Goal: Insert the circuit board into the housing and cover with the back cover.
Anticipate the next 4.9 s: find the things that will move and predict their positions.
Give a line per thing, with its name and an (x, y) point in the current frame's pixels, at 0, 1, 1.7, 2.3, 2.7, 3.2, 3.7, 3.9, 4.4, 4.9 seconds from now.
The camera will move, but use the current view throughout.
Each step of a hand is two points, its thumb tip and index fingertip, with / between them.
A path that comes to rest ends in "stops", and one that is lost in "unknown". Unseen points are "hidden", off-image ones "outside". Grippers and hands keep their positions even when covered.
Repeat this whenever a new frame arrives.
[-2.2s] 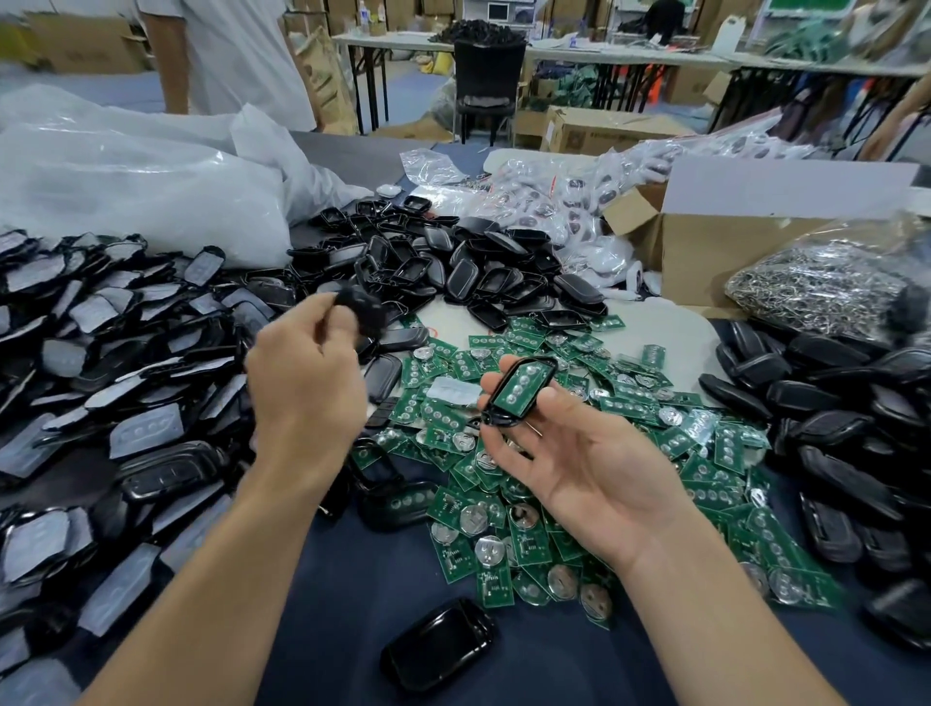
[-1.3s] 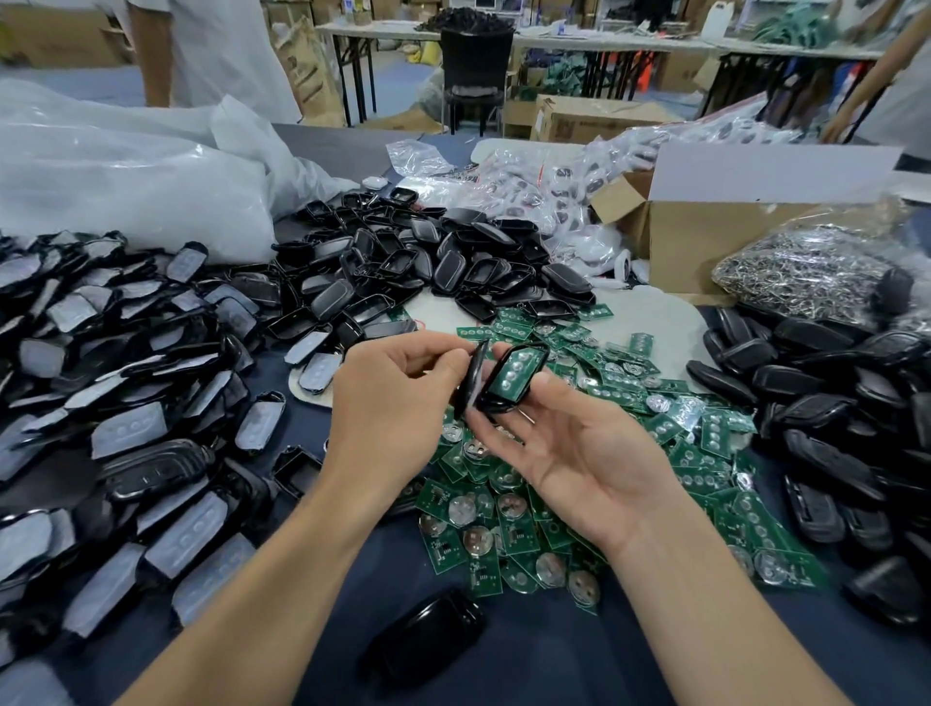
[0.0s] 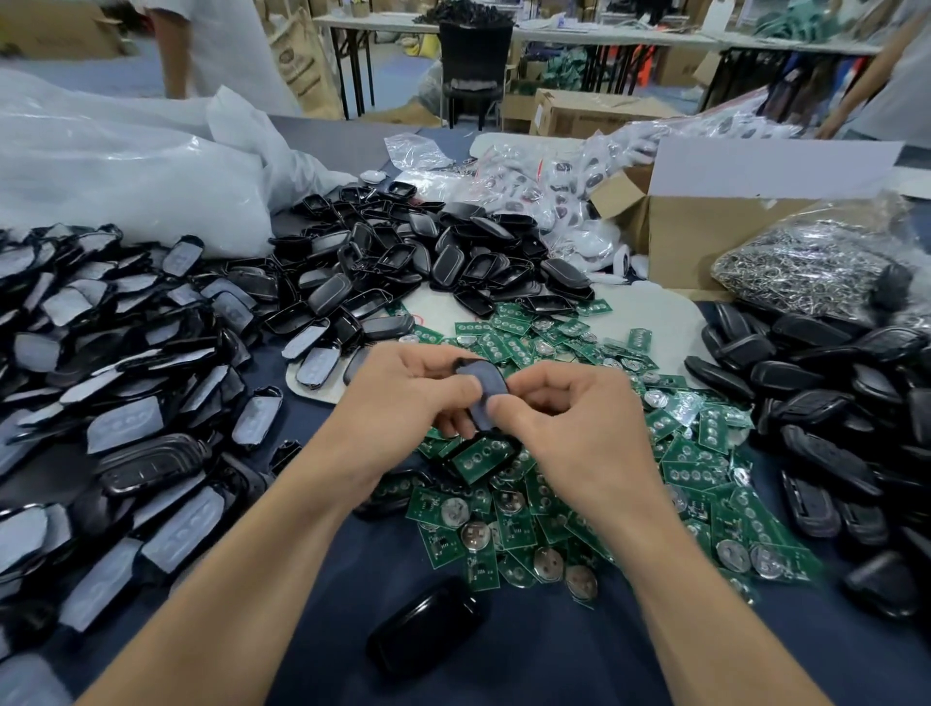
black key fob housing with circuit board: (482, 457) (485, 458) (467, 382) (497, 377) (494, 383) (486, 399) (501, 415) (498, 400) (501, 394) (503, 407)
black back cover with gray pad: (484, 392) (561, 356) (515, 367) (506, 378) (503, 384) (494, 400) (506, 415) (502, 400) (503, 388) (503, 402)
left hand: (469, 390)/(494, 391) (503, 412)/(489, 416) (470, 367)/(451, 353) (482, 392)/(497, 340) (490, 407)/(498, 356) (485, 439)/(493, 375) (492, 394)/(501, 369) (475, 371)/(488, 355) (485, 371)/(499, 366) (485, 381)/(504, 376)
right hand: (484, 400)/(490, 399) (575, 345)/(532, 340) (491, 390)/(504, 362) (481, 406)/(496, 374) (475, 415)/(496, 385) (474, 440)/(482, 391) (473, 422)/(472, 382) (479, 414)/(474, 368) (501, 389)/(497, 362) (504, 396)/(496, 377)

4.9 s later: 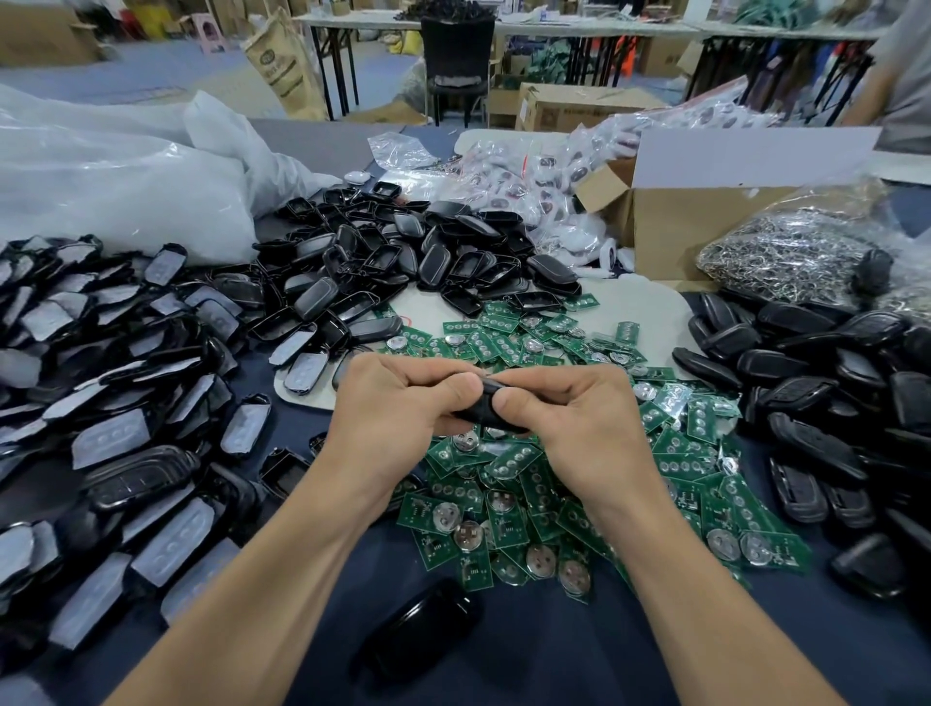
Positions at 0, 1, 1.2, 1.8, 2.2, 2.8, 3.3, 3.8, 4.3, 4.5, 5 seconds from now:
black key fob housing with circuit board: (490, 406) (501, 375) (496, 382) (493, 359) (488, 378) (485, 357) (487, 375) (493, 367) (481, 358) (483, 365) (473, 382)
black back cover with gray pad: (492, 400) (501, 369) (496, 378) (494, 355) (491, 373) (488, 355) (487, 369) (496, 364) (484, 355) (484, 361) (473, 378)
left hand: (473, 380)/(491, 375) (492, 388)/(499, 349) (491, 390)/(498, 352) (494, 357)/(513, 326) (481, 354)/(511, 343) (480, 370)/(475, 327) (488, 397)/(484, 357) (485, 381)/(524, 372) (480, 376)/(519, 376) (479, 382)/(483, 336) (485, 392)/(498, 365)
right hand: (492, 395)/(483, 376) (503, 384)/(507, 346) (503, 390)/(501, 365) (474, 384)/(476, 368) (472, 406)/(477, 392) (499, 388)/(496, 345) (498, 378)/(495, 350) (500, 396)/(487, 337) (486, 384)/(497, 358) (499, 380)/(505, 356) (496, 392)/(493, 371)

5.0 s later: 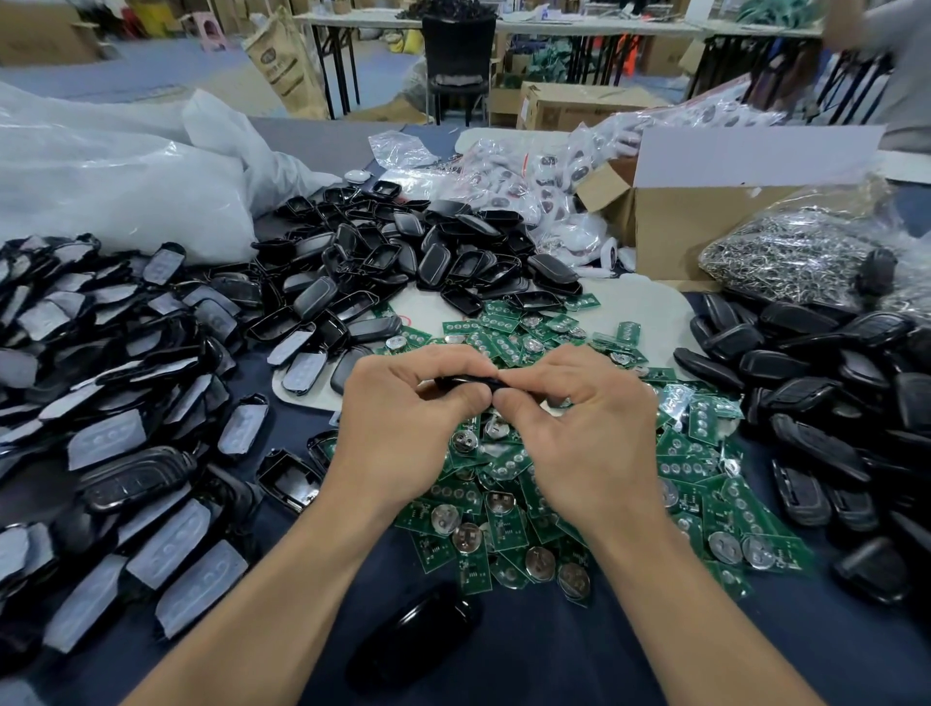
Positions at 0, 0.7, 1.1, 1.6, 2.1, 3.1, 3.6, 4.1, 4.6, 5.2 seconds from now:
black key fob housing: (348, 367) (351, 363) (353, 361) (355, 356) (448, 368) (450, 376) (462, 369) (474, 372) stops
left hand: (485, 392)/(498, 366) (363, 348)/(396, 321) (362, 362)/(334, 313) (334, 356)/(348, 367) (423, 357)/(434, 342) (435, 358)/(439, 347) (433, 368)/(459, 351) (462, 369)/(480, 352) (482, 390)/(480, 359) (475, 393)/(475, 357)
right hand: (496, 393)/(493, 372) (627, 325)/(611, 310) (471, 394)/(458, 357) (515, 361)/(494, 365) (514, 350)/(513, 361) (505, 363)/(511, 356) (511, 359)/(509, 351) (509, 358)/(509, 360) (510, 359)/(510, 367) (500, 360)/(504, 370)

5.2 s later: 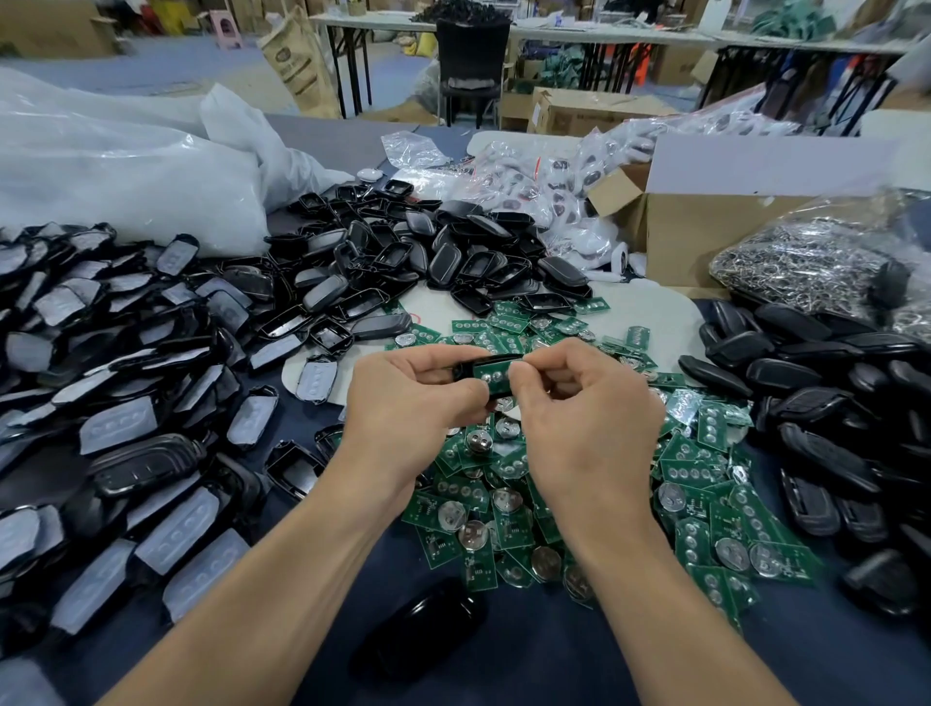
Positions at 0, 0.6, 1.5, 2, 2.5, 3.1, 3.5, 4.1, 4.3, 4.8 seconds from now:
black key fob housing: (489, 376) (487, 372) (264, 291) (262, 282) (464, 370) (445, 387) (427, 381) (451, 382) (467, 398) (446, 383)
green circuit board: (493, 376) (488, 375) (259, 280) (257, 272) (463, 360) (445, 365) (427, 360) (449, 384) (465, 400) (447, 377)
black back cover with gray pad: (317, 378) (317, 378) (300, 379) (306, 375) (511, 379) (513, 396) (497, 383) (519, 391) (518, 398) (512, 377)
left hand: (484, 392)/(486, 355) (485, 384)/(485, 356) (276, 299)/(260, 293) (273, 295)/(262, 288) (472, 382)/(472, 350) (504, 382)/(503, 374) (488, 375)/(464, 387) (487, 395)/(506, 362) (502, 399)/(514, 390) (496, 395)/(485, 402)
right hand: (510, 359)/(514, 369) (511, 356)/(523, 366) (318, 396)/(330, 390) (360, 381)/(345, 366) (529, 391)/(529, 354) (512, 413)/(497, 381) (531, 368)/(520, 370) (523, 411)/(527, 395) (522, 388)/(510, 393) (526, 388)/(523, 376)

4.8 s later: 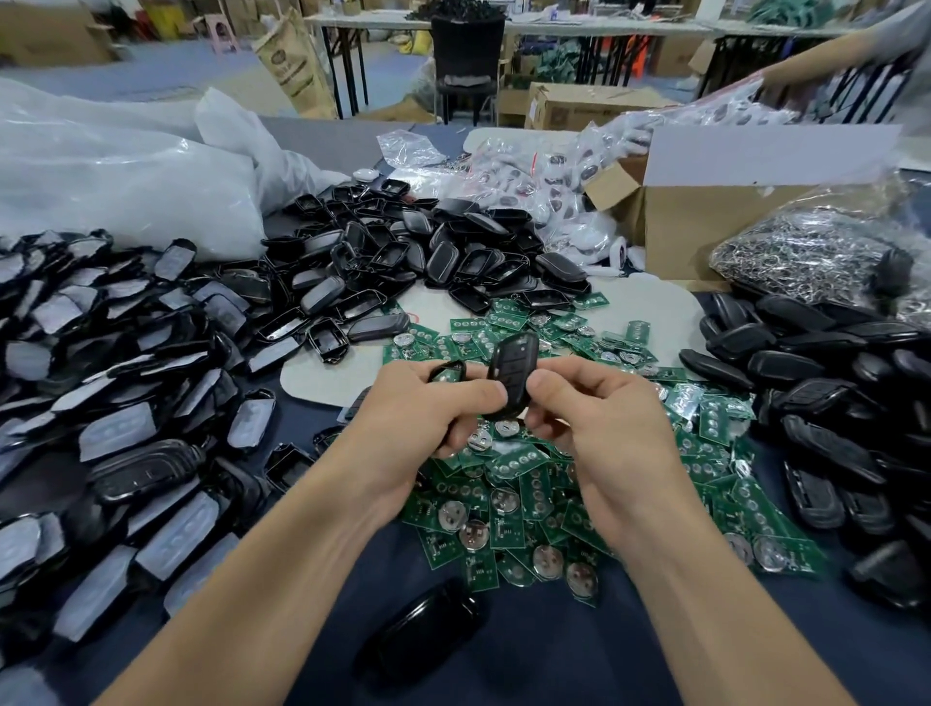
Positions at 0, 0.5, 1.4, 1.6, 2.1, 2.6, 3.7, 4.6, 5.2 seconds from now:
black key fob housing: (445, 381) (442, 373) (433, 384) (450, 370) (469, 382) (491, 372) (504, 392) (501, 391) (520, 390)
green circuit board: (447, 376) (442, 373) (433, 381) (451, 370) (469, 377) hidden hidden hidden hidden
black back cover with gray pad: (511, 374) (505, 368) (536, 366) (527, 371) (514, 378) (502, 372) (513, 392) (504, 383) (523, 384)
left hand: (495, 392)/(485, 399) (498, 381)/(482, 397) (426, 335)/(491, 342) (451, 370)/(473, 347) (471, 385)/(475, 330) (477, 393)/(512, 334) (490, 411)/(497, 360) (475, 366)/(492, 359) (497, 380)/(510, 360)
right hand: (526, 384)/(523, 373) (526, 370)/(529, 367) (550, 369)/(521, 357) (548, 372)/(508, 356) (522, 378)/(504, 350) (503, 390)/(494, 341) (507, 414)/(494, 348) (496, 396)/(492, 358) (504, 398)/(506, 362)

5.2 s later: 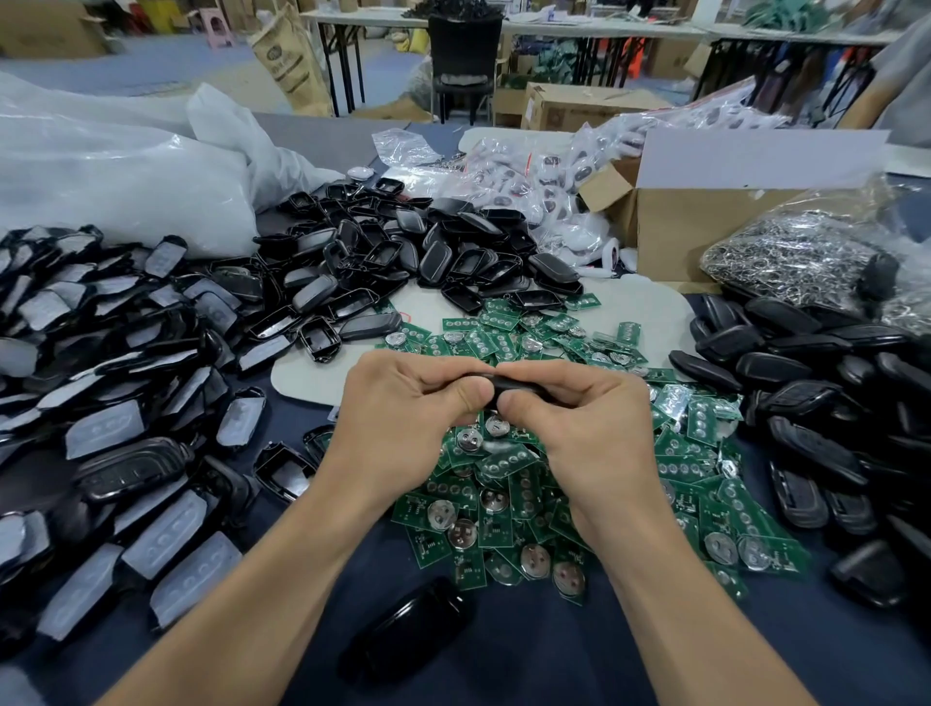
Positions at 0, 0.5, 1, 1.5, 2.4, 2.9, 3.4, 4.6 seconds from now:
black key fob housing: (509, 390) (493, 379) (474, 388) hidden hidden hidden hidden hidden
black back cover with gray pad: (512, 384) (498, 377) (478, 386) hidden hidden hidden hidden hidden
black key fob housing: (351, 303) (351, 303) (351, 303) (351, 303) (426, 326) (448, 340) (396, 325) (452, 372)
left hand: (486, 381)/(500, 360) (494, 354)/(518, 337) (472, 335)/(507, 361) (403, 315)/(437, 337) (399, 333)/(407, 303) (431, 316)/(477, 330) (382, 302)/(413, 289) (448, 349)/(468, 361)
right hand: (493, 398)/(495, 362) (493, 388)/(496, 363) (469, 406)/(477, 388) (565, 366)/(568, 341) (459, 323)/(425, 323) (486, 343)/(465, 381) (445, 406)/(462, 407) (492, 354)/(486, 359)

